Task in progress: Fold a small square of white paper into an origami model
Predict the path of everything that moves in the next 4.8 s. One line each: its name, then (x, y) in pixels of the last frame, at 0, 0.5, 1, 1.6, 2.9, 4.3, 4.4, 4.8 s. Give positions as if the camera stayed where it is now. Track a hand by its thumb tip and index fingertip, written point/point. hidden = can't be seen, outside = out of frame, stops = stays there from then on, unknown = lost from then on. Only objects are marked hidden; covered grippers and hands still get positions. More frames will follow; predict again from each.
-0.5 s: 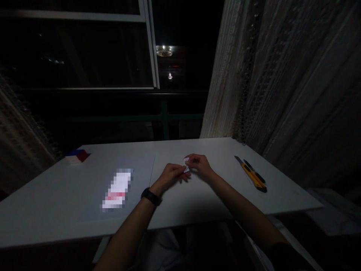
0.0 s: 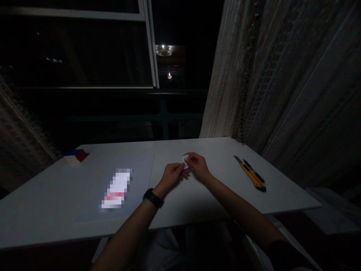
left hand: (185, 164)/(188, 172) (187, 166)/(188, 173) (186, 166)/(186, 172) (184, 163)/(185, 173) (182, 163)/(182, 170) stops
right hand: (186, 160)/(188, 162) (187, 161)/(188, 162) (186, 164)/(185, 161) (186, 164)/(186, 164) (187, 159)/(188, 161) (184, 161)/(188, 154) stops

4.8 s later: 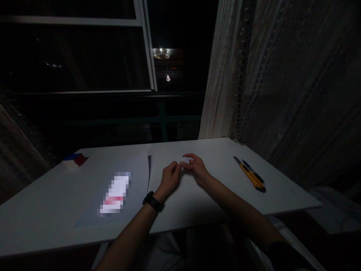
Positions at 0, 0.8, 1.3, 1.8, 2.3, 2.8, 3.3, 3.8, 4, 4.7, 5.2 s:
left hand: (181, 165)/(179, 173) (180, 163)/(178, 171) (178, 163)/(177, 170) (181, 165)/(177, 173) (181, 165)/(176, 173) (183, 168)/(181, 175) (181, 166)/(180, 172) (179, 167)/(178, 172) (179, 167)/(179, 172) (179, 164)/(179, 169) (179, 163)/(178, 163)
right hand: (182, 164)/(184, 157) (181, 163)/(185, 157) (181, 162)/(184, 156) (181, 163)/(183, 158) (181, 173)/(180, 159) (183, 172)/(183, 159) (181, 172)/(182, 160) (180, 172)/(181, 164) (181, 170)/(182, 164) (180, 169)/(181, 164) (181, 166)/(184, 164)

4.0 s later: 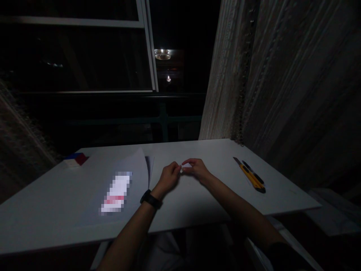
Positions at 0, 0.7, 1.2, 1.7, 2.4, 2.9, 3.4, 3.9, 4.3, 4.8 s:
small folded white paper: (186, 166) (184, 166) (181, 166) (178, 165) (180, 164) (179, 166) (179, 163) (182, 162) (180, 163) (181, 165)
left hand: (181, 166)/(180, 172) (180, 164)/(180, 169) (180, 163)/(179, 163) (175, 161)/(175, 159) (179, 165)/(178, 161) (178, 164)/(180, 163) (181, 167)/(181, 161) (182, 167)/(181, 162) stops

